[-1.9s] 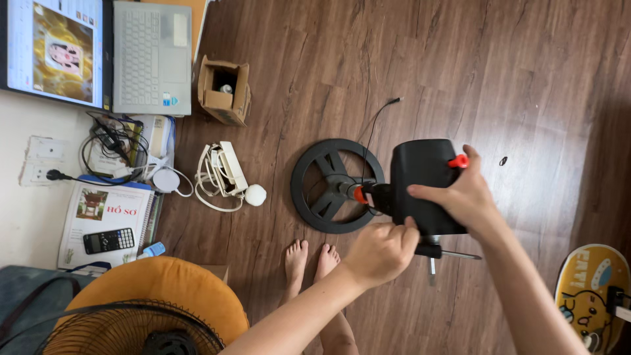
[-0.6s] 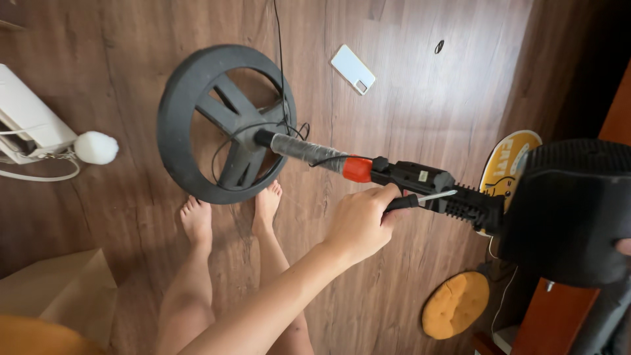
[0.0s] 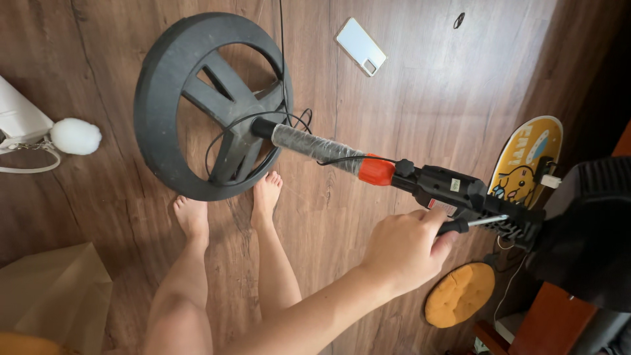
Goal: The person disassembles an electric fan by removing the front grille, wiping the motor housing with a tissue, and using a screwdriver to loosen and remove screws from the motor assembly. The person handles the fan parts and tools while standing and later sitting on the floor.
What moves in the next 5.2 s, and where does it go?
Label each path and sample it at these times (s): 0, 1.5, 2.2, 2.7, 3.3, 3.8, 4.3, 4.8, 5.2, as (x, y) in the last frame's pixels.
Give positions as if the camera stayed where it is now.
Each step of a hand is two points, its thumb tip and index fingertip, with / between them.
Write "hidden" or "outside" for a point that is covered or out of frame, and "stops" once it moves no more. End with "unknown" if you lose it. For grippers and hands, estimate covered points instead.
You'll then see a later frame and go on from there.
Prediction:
black pedestal fan body: (434, 185) (417, 183) (426, 189) (455, 255) hidden hidden hidden hidden hidden
black-handled screwdriver: (463, 225) (400, 142) (295, 174) (322, 246) hidden outside hidden hidden hidden
left hand: (452, 235)/(444, 220) (393, 152)/(393, 161) (295, 198)/(310, 188) (324, 266)/(363, 229) unknown
right hand: (574, 257)/(581, 195) (538, 274)/(580, 180) (459, 270)/(619, 122) (453, 219)/(579, 70) unknown

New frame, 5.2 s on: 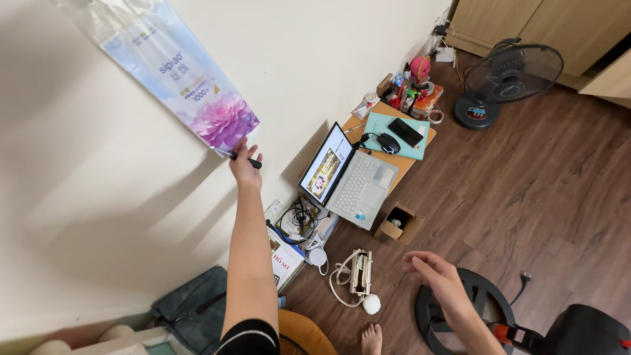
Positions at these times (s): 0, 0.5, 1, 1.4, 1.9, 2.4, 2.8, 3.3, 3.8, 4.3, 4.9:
black pedestal fan body: (557, 337) (557, 337) (557, 337) (571, 285) (570, 288) (563, 270) (593, 284) (585, 265) (585, 286) (598, 284) (604, 292)
black-handled screwdriver: (246, 160) (381, 242) (520, 338) (525, 307) (539, 308) (543, 308) (538, 315) (574, 318) (579, 227) (523, 269) (508, 269)
white tissue: hidden (409, 222) (540, 333) (571, 294) (573, 275) (593, 309) (581, 342) (573, 278) (593, 233) (560, 251) (525, 271)
left hand: (244, 144)/(244, 141) (397, 243)/(400, 242) outside (531, 309)/(523, 277) (547, 307)/(530, 276) (549, 311)/(539, 275) (570, 318)/(573, 304) (570, 319)/(594, 286) (593, 237)/(579, 238) (532, 274)/(522, 281) (527, 276)/(533, 283)
right hand: (418, 257)/(406, 256) (437, 258)/(436, 242) (547, 344)/(543, 331) (561, 306)/(586, 296) (574, 286)/(545, 280) outside/(598, 311) (585, 331)/(581, 310) (577, 300)/(611, 283) (577, 300)/(621, 287) (589, 300)/(623, 287) (600, 306)/(626, 291)

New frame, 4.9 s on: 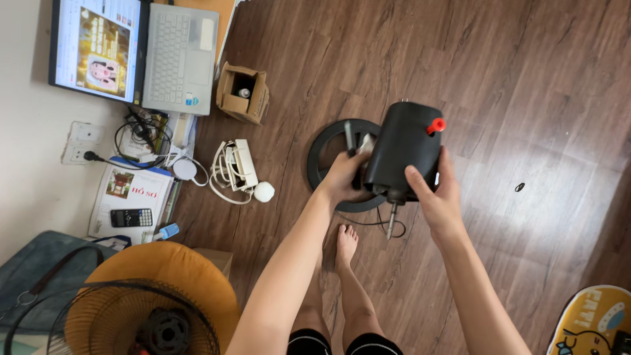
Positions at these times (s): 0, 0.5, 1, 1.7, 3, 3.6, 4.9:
black pedestal fan body: (394, 153) (403, 149) (423, 145) (423, 145) (423, 145) (435, 146) (423, 145)
black-handled screwdriver: (351, 148) (337, 196) (328, 199) (346, 199) (370, 197) (402, 193) (392, 190)
white tissue: (366, 146) (363, 200) (347, 202) (366, 203) (495, 189) (461, 128) (447, 130)
left hand: (368, 150)/(374, 156) (353, 203)/(363, 201) (338, 200)/(334, 199) (360, 200)/(358, 203) (376, 203)/(369, 203) (399, 203)/(392, 204) (385, 197)/(372, 207)
right hand: (409, 165)/(439, 142) (417, 158)/(432, 131) (447, 194)/(442, 185) (388, 182)/(386, 182) (516, 183)/(512, 178) (467, 142)/(462, 125) (440, 145)/(446, 125)

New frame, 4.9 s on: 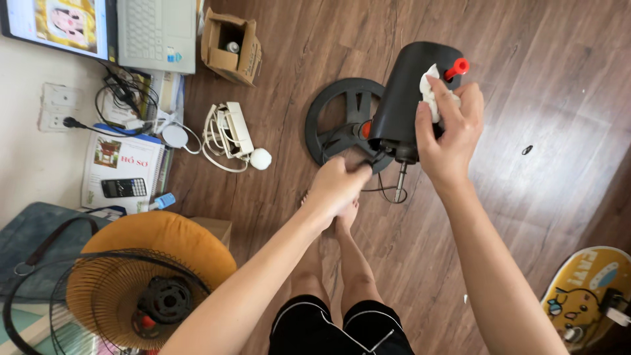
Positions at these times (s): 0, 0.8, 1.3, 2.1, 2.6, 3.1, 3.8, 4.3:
black pedestal fan body: (402, 106) (382, 108) (374, 103) (382, 117) (384, 127) (383, 117) (390, 114) (390, 109)
black-handled screwdriver: (373, 161) (350, 158) (337, 157) (337, 139) (374, 103) (383, 99) (393, 96) (392, 95)
white tissue: (431, 89) (402, 92) (387, 99) (420, 136) (414, 70) (416, 137) (407, 183) (409, 170)
left hand: (365, 169)/(351, 180) (365, 163)/(359, 164) (339, 155)/(326, 162) (325, 149)/(317, 149) (403, 148)/(361, 108) (410, 147)/(374, 104) (420, 146)/(378, 99) (421, 139)/(378, 98)
right hand: (423, 107)/(430, 84) (395, 115)/(405, 86) (375, 117)/(384, 87) (416, 146)/(427, 132) (418, 84)/(417, 88) (419, 157)/(420, 162) (415, 175)/(417, 181) (405, 167)/(408, 163)

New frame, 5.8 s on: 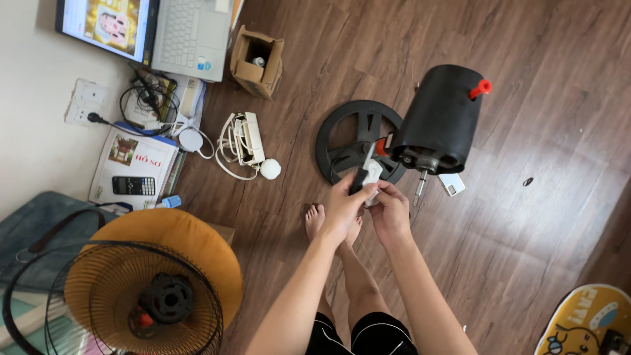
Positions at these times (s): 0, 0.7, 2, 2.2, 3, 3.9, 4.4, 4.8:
black-handled screwdriver: (362, 174) (241, 228) (190, 270) (180, 271) (240, 273) (293, 235) (300, 232) (319, 226)
white tissue: (372, 177) (304, 221) (214, 247) (205, 253) (261, 229) (341, 208) (379, 212) (362, 195)
black vented motor cover: (169, 297) (169, 297) (191, 246) (179, 249) (261, 262) (322, 231) (328, 222) (342, 214)
left hand: (372, 185)/(371, 180) (249, 227)/(248, 225) (197, 262)/(203, 271) (185, 261)/(188, 263) (258, 270)/(256, 271) (314, 239)/(307, 240) (317, 227)/(305, 237) (334, 221)/(324, 230)
right hand: (377, 191)/(373, 182) (306, 216)/(296, 212) (210, 258)/(209, 245) (200, 266)/(205, 258) (269, 239)/(266, 234) (347, 219)/(345, 215) (378, 210)/(380, 204) (367, 206)/(364, 201)

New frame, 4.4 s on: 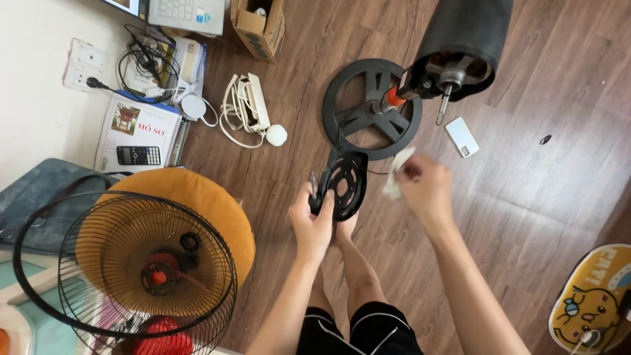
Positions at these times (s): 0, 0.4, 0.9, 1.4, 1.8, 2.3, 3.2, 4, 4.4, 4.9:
black-handled screwdriver: (314, 197) (335, 189) (339, 169) (340, 168) (347, 162) (362, 162) (344, 168) (337, 174) (342, 178) (329, 171)
white tissue: (397, 173) (378, 156) (392, 144) (380, 186) (384, 126) (394, 125) (383, 134) (405, 141) (385, 137) (367, 147)
black vented motor cover: (344, 184) (359, 174) (370, 161) (369, 154) (375, 155) (382, 160) (380, 169) (374, 174) (371, 180) (361, 175)
left hand: (332, 191)/(320, 202) (351, 183)/(340, 194) (356, 165)/(345, 171) (355, 159)/(345, 166) (373, 168)/(364, 139) (382, 171)/(381, 145) (365, 176)/(363, 150) (357, 182)/(356, 157) (357, 189)/(356, 164) (350, 183)/(351, 154)
right hand: (396, 170)/(398, 164) (383, 167)/(381, 161) (403, 148)/(402, 137) (390, 181)/(384, 173) (394, 124)/(394, 112) (397, 136)/(396, 128) (391, 133)/(390, 122) (410, 132)/(408, 122) (382, 144)/(382, 127) (369, 152)/(374, 142)

